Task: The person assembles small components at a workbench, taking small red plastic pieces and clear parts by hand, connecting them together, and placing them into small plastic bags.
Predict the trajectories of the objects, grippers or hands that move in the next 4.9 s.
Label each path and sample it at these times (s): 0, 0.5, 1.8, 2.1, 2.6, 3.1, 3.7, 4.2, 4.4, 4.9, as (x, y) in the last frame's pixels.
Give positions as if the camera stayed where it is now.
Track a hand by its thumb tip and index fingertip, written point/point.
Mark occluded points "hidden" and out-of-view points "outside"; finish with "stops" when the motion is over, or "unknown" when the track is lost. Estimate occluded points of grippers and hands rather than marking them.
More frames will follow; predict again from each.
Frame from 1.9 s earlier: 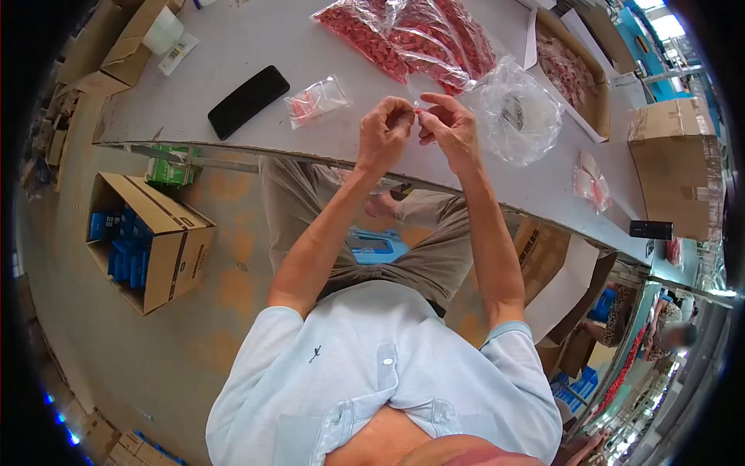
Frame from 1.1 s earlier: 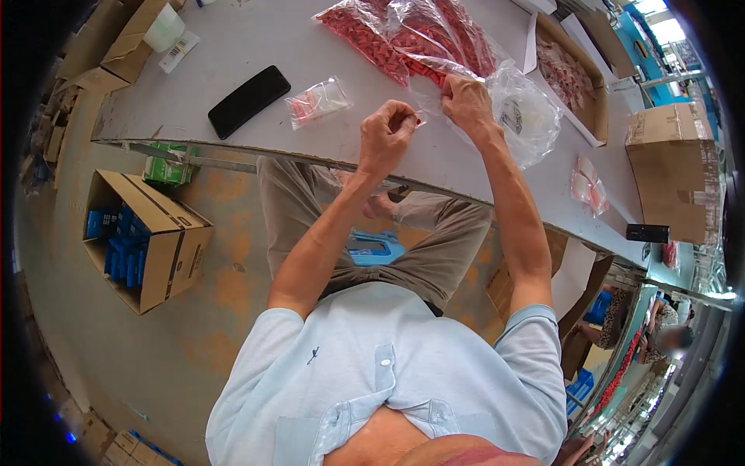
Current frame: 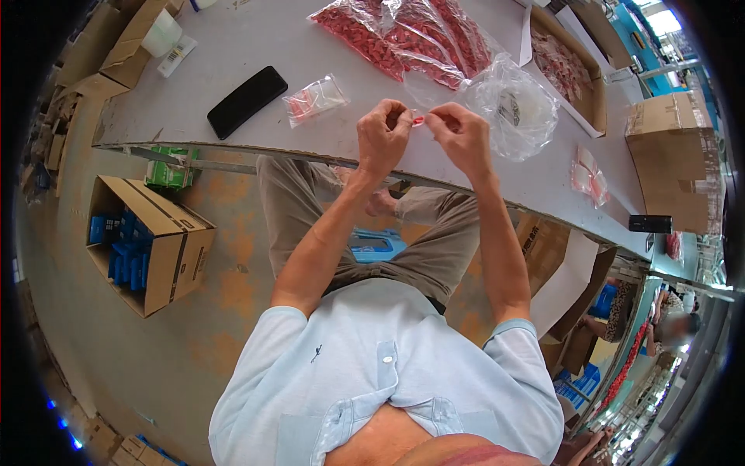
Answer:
small clear zip bag: (419, 121) (423, 127) (434, 129) (429, 128) (437, 134) (430, 140) (431, 142) (436, 137) (434, 138) (447, 156)
left hand: (405, 111)/(405, 110) (413, 113)/(412, 118) (430, 129)/(430, 124) (425, 123)/(425, 121) (427, 114)/(424, 105) (430, 131)/(428, 126) (428, 136)/(429, 131) (428, 131)/(430, 127) (427, 133)/(428, 129) (433, 141)/(436, 134)
right hand: (428, 122)/(431, 114) (432, 126)/(433, 123) (439, 134)/(440, 133) (432, 134)/(435, 131) (444, 134)/(444, 134) (444, 131)/(446, 127) (438, 134)/(439, 130) (444, 133)/(445, 129) (442, 136)/(443, 132) (459, 161)/(454, 158)

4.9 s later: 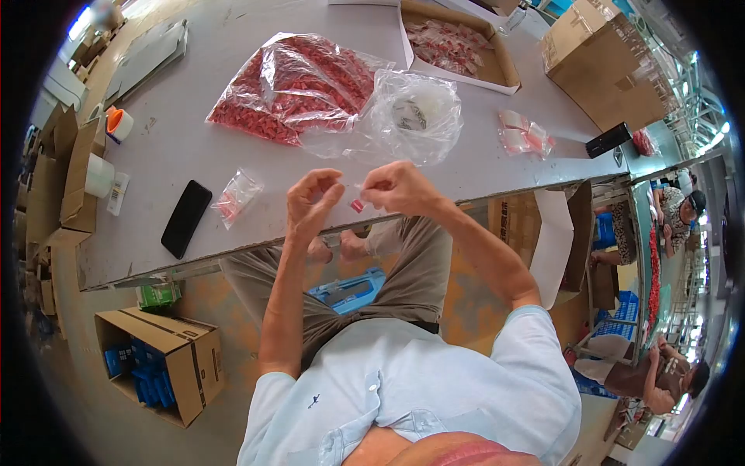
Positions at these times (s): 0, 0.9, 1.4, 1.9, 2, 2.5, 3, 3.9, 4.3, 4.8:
small clear zip bag: hidden hidden (244, 187) (252, 177) (254, 176) (254, 176) (298, 186) (375, 179) stops
left hand: (342, 190)/(342, 182) (263, 224)/(257, 224) (243, 220)/(238, 213) (244, 218)/(236, 210) (243, 219)/(234, 208) (253, 218)/(238, 200) (288, 247)/(278, 238) (377, 253)/(370, 249) (377, 261)/(369, 260) (384, 253)/(383, 254)
right hand: (369, 198)/(365, 196) (290, 183)/(284, 181) (245, 183)/(252, 174) (254, 165)/(255, 165) (255, 163)/(257, 162) (258, 162)/(258, 159) (310, 173)/(306, 175) (391, 175)/(391, 173) stops

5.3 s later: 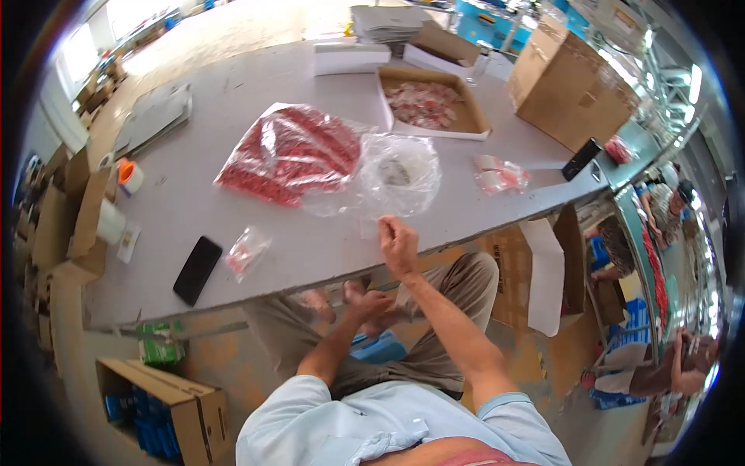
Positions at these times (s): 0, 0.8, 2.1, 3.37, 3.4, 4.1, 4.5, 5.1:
small clear zip bag: (369, 227) (351, 265) (335, 241) (346, 262) (346, 262) (347, 265) (345, 266) (328, 251)
left hand: (388, 300)/(388, 306) (337, 268)/(340, 265) (328, 246)/(329, 246) (336, 257)/(341, 258) (337, 258)/(342, 259) (341, 265)/(341, 263) (341, 264)/(337, 257) (337, 264)/(332, 268)
right hand: (383, 222)/(382, 222) (366, 254)/(361, 255) unknown

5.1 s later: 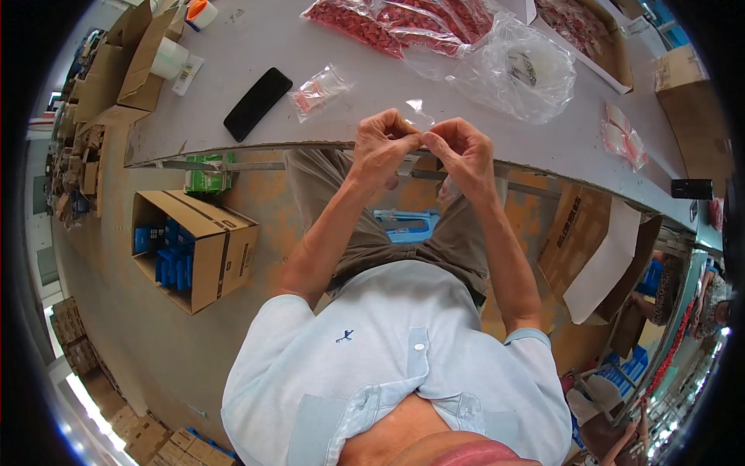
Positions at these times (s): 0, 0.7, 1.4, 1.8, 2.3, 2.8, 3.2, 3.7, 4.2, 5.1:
small clear zip bag: (419, 118) (424, 122) (422, 125) (434, 117) (446, 109) (448, 105) (446, 102) (455, 100) (452, 98) (441, 94)
left hand: (424, 137)/(416, 138) (426, 139)/(420, 130) (423, 135)/(421, 130) (421, 119)/(419, 121) (435, 112)/(434, 109) (440, 103)/(437, 101) (436, 99)/(435, 99) (446, 97)/(444, 98) (444, 97)/(441, 97) (432, 92)/(430, 91)
right hand: (427, 135)/(431, 134) (432, 129)/(428, 128) (436, 132)/(437, 135) (441, 127)/(441, 131) (458, 121)/(460, 121) (513, 82)/(516, 62) (518, 74)/(517, 70) (522, 72)/(523, 67) (522, 70)/(519, 66) (478, 94)/(473, 87)

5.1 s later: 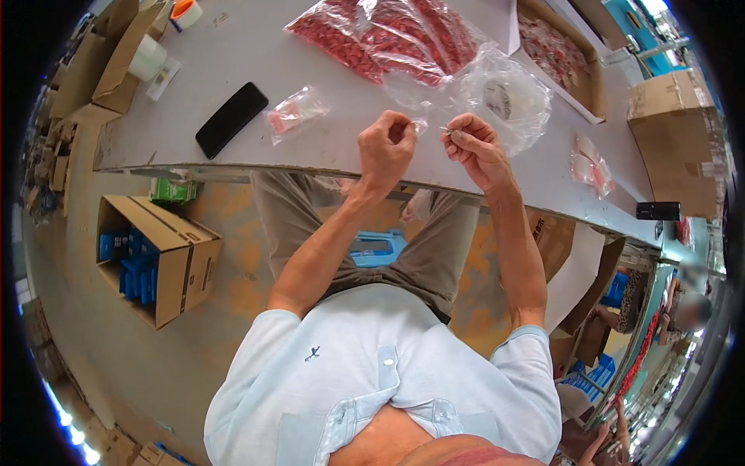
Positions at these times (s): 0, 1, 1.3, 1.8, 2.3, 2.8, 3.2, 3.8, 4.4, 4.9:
small clear zip bag: (419, 127) (420, 129) (420, 130) (419, 125) (410, 123) (410, 123) (405, 120) (414, 125) (407, 123) (408, 126)
small metal part: (447, 130) (424, 124) hidden hidden hidden hidden hidden hidden hidden hidden
right hand: (457, 131)/(453, 124) (427, 128)/(427, 122) (425, 128)/(424, 124) (434, 123)/(430, 117) (417, 70)/(415, 56) (403, 73)/(401, 63) (424, 99)/(424, 95) (415, 128)/(416, 125) (414, 86)/(419, 81) (410, 129)/(408, 117)

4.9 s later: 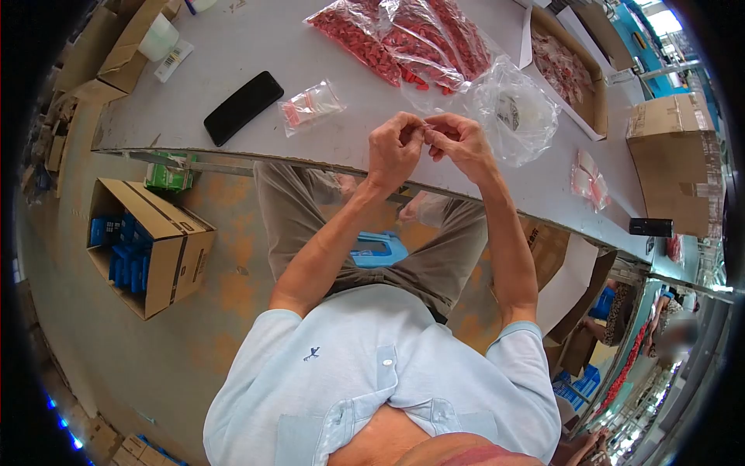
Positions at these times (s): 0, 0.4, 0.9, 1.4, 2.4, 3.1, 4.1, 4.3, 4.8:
small clear zip bag: (425, 129) (428, 135) (434, 142) (440, 147) (435, 148) (434, 151) hidden hidden hidden
left hand: (419, 128)/(420, 126) (421, 128)/(419, 127) (426, 128)/(424, 130) (436, 141)/(436, 134) (430, 138)/(430, 134) (428, 143)/(431, 142) (423, 154)/(421, 152) (351, 160)/(349, 157) (332, 135)/(327, 110)
right hand: (428, 133)/(425, 121) (433, 135)/(436, 127) (440, 138)/(440, 132) (449, 135)/(446, 134) (452, 141)/(450, 140) (451, 144)/(450, 141) (467, 125)/(461, 122) (392, 123)/(387, 118) (341, 90)/(345, 89)

